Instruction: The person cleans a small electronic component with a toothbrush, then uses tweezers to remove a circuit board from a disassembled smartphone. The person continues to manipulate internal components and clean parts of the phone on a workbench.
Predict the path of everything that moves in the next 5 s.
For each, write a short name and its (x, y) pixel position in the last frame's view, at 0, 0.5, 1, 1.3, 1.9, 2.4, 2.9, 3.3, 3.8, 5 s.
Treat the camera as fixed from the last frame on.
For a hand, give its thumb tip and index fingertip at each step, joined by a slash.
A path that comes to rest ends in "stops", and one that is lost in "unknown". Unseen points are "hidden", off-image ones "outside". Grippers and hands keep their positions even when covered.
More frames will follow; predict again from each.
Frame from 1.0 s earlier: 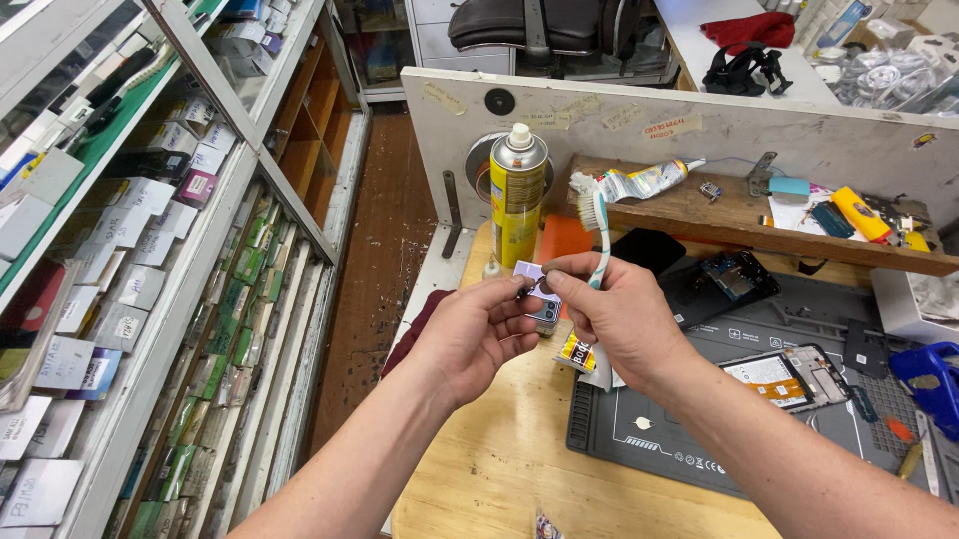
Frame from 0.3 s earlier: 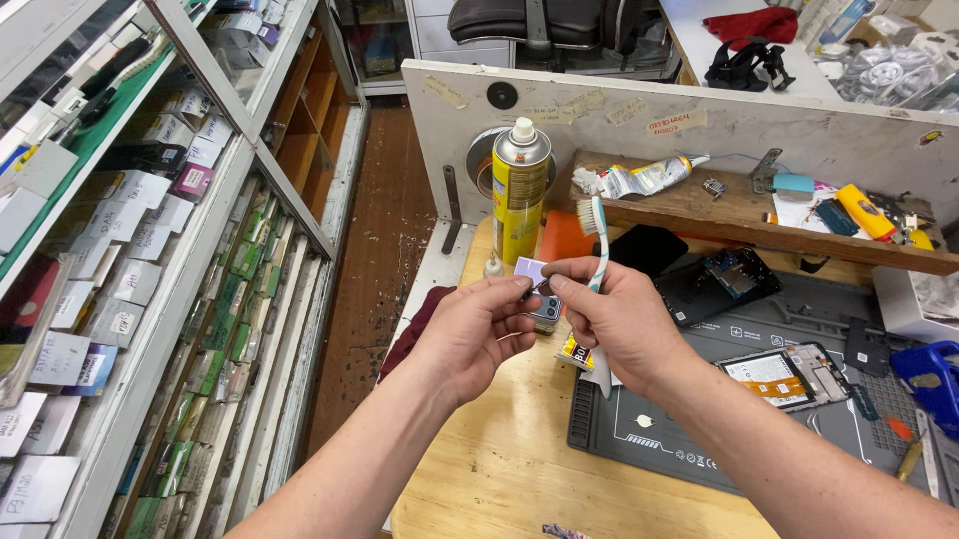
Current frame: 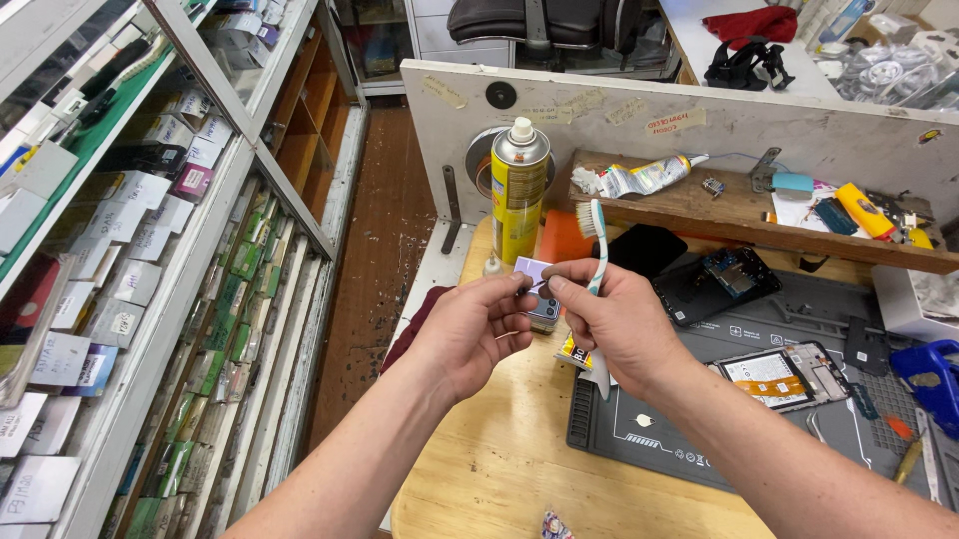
white and teal toothbrush: (602, 260) (600, 263) (545, 197) (532, 134) (522, 135) (451, 254) (426, 258) (454, 244) (459, 253) (508, 228)
small blue circuit board: (538, 286) (539, 292) (506, 266) (492, 262) (493, 266) (452, 270) (428, 272) (440, 270) (449, 274) (463, 264)
left hand: (515, 277)/(526, 283) (521, 286)/(527, 288) (503, 273)/(511, 267) (483, 258)/(492, 252) (481, 261)/(496, 248) (436, 258)/(452, 255) (415, 260)/(430, 253) (426, 267)/(444, 251) (435, 268)/(452, 250) (456, 277)/(416, 224)
right hand: (556, 282)/(549, 282) (555, 287)/(547, 286) (562, 209)/(556, 194) (545, 156)/(536, 109) (551, 157)/(533, 128) (492, 271)/(447, 219) (464, 270)/(427, 223) (488, 266)/(453, 219) (495, 266)/(464, 221) (517, 268)/(493, 224)

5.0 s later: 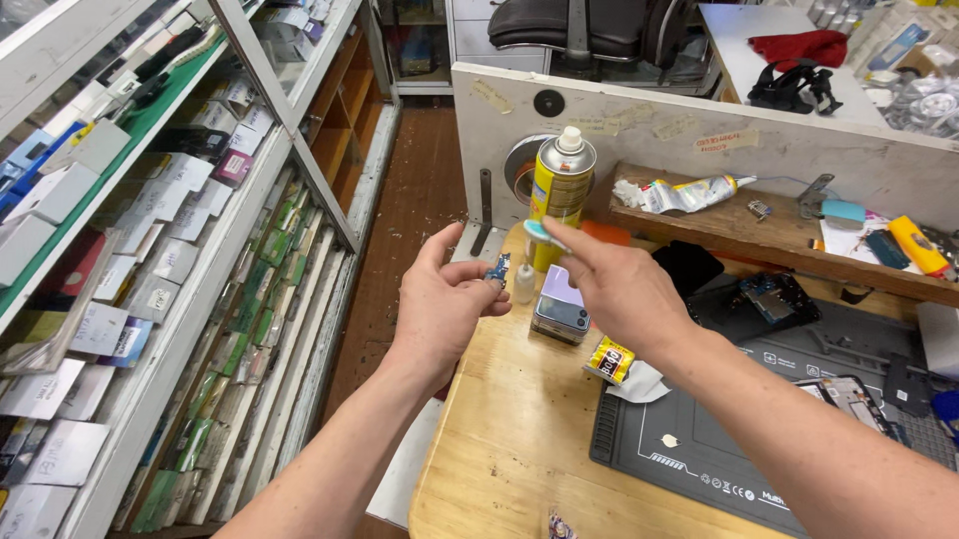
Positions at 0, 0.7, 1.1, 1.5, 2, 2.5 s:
white and teal toothbrush: (545, 237) (561, 234) (565, 241) (580, 131) (563, 145) (565, 147)
small blue circuit board: (498, 269) (506, 276) (531, 271) (505, 261) stops
left hand: (490, 283)/(453, 226) (500, 287)/(467, 233) (515, 269)/(527, 273) (494, 258)/(505, 262) (506, 261)/(511, 259) (508, 260)/(511, 262)
right hand: (552, 278)/(530, 232) (561, 254)/(542, 234) (536, 262)/(533, 273) (588, 153)/(583, 114) (587, 173)/(576, 143) (584, 173)/(569, 135)

